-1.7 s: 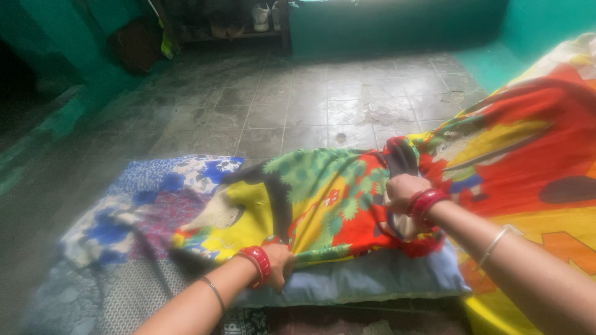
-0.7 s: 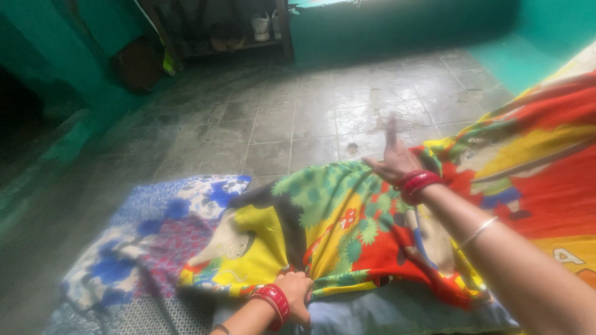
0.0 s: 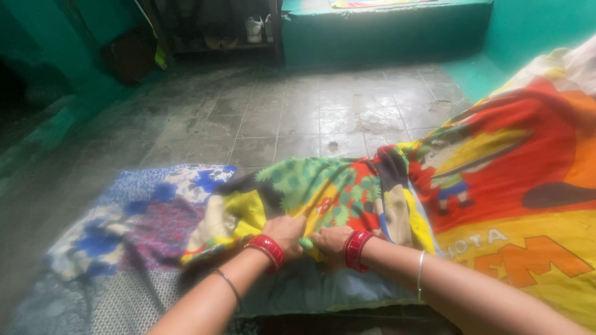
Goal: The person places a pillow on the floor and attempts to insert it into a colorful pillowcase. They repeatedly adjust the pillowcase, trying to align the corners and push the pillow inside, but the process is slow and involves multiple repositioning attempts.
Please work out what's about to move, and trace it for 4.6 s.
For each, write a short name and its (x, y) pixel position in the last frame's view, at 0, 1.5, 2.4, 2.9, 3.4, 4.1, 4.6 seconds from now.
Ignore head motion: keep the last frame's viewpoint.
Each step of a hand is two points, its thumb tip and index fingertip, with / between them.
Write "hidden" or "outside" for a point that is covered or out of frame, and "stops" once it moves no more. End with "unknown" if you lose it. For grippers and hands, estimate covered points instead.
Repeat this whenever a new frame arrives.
colorful cartoon-print pillowcase: (312, 203) (239, 135) (294, 199) (314, 261) (310, 261) (286, 265) (309, 252)
left hand: (297, 247)/(297, 233) (25, 62)/(64, 44) (131, 95)/(114, 87) (218, 213)/(213, 195) (249, 199)/(242, 189) (285, 144)/(290, 122) (316, 160)/(306, 128)
right hand: (325, 274)/(316, 241) (366, 107)/(352, 104) (415, 99)/(441, 77) (391, 205)/(411, 178) (364, 179)/(366, 183) (305, 243)/(305, 188) (336, 153)/(331, 158)

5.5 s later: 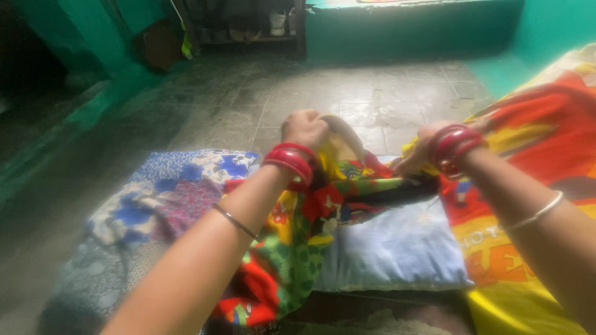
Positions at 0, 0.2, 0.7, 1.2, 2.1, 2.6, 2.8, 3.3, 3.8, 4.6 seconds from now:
colorful cartoon-print pillowcase: (303, 214) (313, 224) (335, 178) (348, 137) (312, 217) (350, 184) (413, 105) (416, 194) stops
left hand: (316, 124)/(324, 123) (365, 129)/(365, 121) (293, 146)/(283, 145) (257, 78)/(273, 87) (277, 199)/(264, 208) (318, 162)/(311, 155) (359, 92)/(336, 65) (345, 130)/(344, 125) (357, 139)/(353, 137) (306, 186)/(297, 173)
right hand: (396, 172)/(415, 156) (365, 172)/(364, 136) (426, 84)/(405, 83) (442, 100)/(423, 104) (368, 196)/(371, 199) (402, 173)/(402, 178) (484, 124)/(499, 124) (433, 181)/(432, 136) (393, 151)/(383, 141) (402, 176)/(397, 170)

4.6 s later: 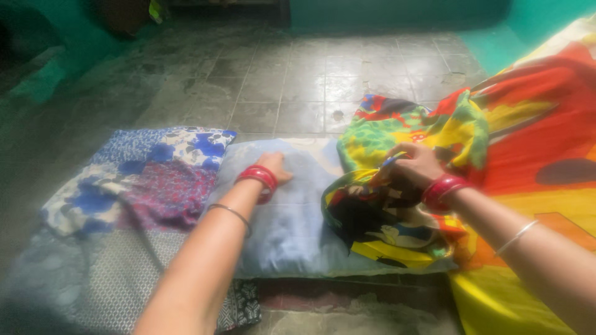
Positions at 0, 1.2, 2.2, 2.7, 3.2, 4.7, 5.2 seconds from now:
colorful cartoon-print pillowcase: (405, 181) (405, 170) (357, 169) (340, 178) (337, 172) (360, 177) (348, 175)
light blue pillow: (312, 205) (307, 200) (213, 205) (215, 223) stops
left hand: (292, 173)/(282, 159) (230, 166)/(224, 167) (108, 156)/(104, 155) (239, 153)/(225, 135) (297, 108)/(300, 102) (277, 132)/(274, 127) (266, 155)/(254, 152)
right hand: (393, 163)/(388, 156) (374, 215)/(386, 181) (436, 168)/(431, 165) (342, 122)/(330, 126) (324, 168)/(336, 147) (421, 230)/(418, 216) (341, 235)/(325, 203)

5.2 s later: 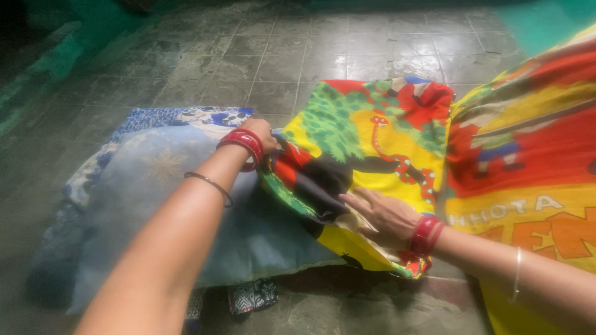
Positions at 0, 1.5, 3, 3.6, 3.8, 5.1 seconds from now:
colorful cartoon-print pillowcase: (368, 167) (386, 169) (392, 170) (389, 164) (391, 156) (396, 151)
light blue pillow: (228, 214) (205, 196) (212, 201) (207, 196) (206, 196) (201, 194)
left hand: (279, 145)/(267, 141) (281, 170)/(270, 118) (286, 266)/(299, 199) (284, 204)/(287, 171) (277, 186)/(276, 146) (263, 173)/(266, 163)
right hand: (360, 231)/(343, 197) (341, 218)/(332, 186) (341, 218)/(343, 190) (356, 197)/(356, 176) (406, 175)/(409, 162) (419, 231)/(410, 218)

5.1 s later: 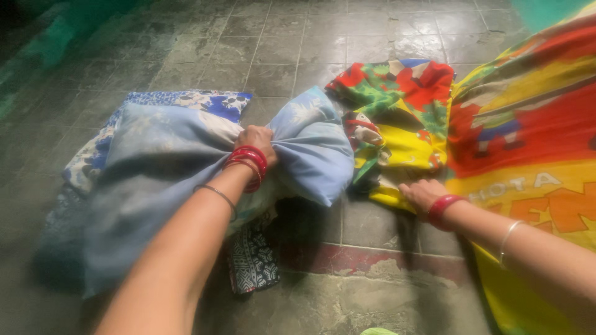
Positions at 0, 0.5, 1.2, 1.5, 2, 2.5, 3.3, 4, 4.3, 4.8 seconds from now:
colorful cartoon-print pillowcase: (396, 130) (409, 154) (406, 141) (402, 138) (395, 135) (397, 142) (409, 136) (400, 113) (400, 112) (410, 131)
light blue pillow: (205, 172) (225, 182) (226, 189) (229, 197) (231, 197) (229, 201) (239, 190) (241, 191) (243, 189) (244, 173)
left hand: (264, 153)/(267, 144) (277, 173)/(284, 166) (274, 194)/(284, 189) (273, 229)/(285, 220) (276, 231)/(291, 222) (279, 228)/(293, 220) (281, 185)/(299, 171) (296, 182)/(311, 175) (299, 172)/(310, 162) (300, 146)/(304, 143)
right hand: (418, 208)/(409, 197) (429, 249)/(429, 245) (384, 170)/(390, 150) (376, 161)/(379, 166) (317, 150)/(323, 150) (380, 179)/(379, 179) (400, 195)/(396, 190) (404, 153)/(408, 128) (400, 166)/(392, 145) (401, 177)/(382, 147)

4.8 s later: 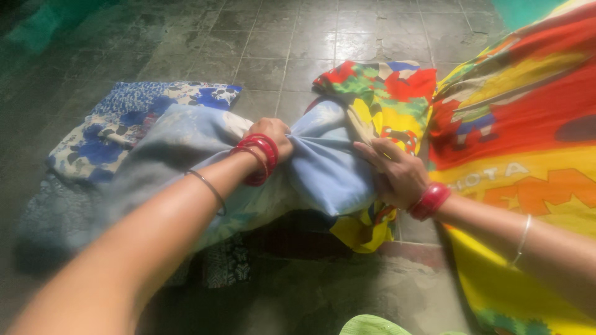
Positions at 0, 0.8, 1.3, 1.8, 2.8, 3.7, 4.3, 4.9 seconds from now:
colorful cartoon-print pillowcase: (386, 126) (375, 145) (377, 144) (370, 160) (361, 141) (361, 144) (357, 139) (355, 134)
light blue pillow: (228, 167) (219, 173) (224, 177) (228, 175) (216, 184) (223, 191) (224, 193) (219, 192)
left hand: (283, 141)/(288, 138) (299, 166)/(297, 155) (304, 184)/(297, 133) (308, 193)/(310, 140) (299, 173)/(289, 156) (343, 244)/(347, 199) (333, 204)/(341, 177) (333, 193)/(329, 179)
right hand: (379, 170)/(359, 141) (328, 193)/(321, 161) (327, 157)/(340, 125) (329, 110)/(325, 109) (295, 172)/(296, 135) (361, 223)/(374, 166) (384, 189)/(385, 181) (349, 200)/(342, 178)

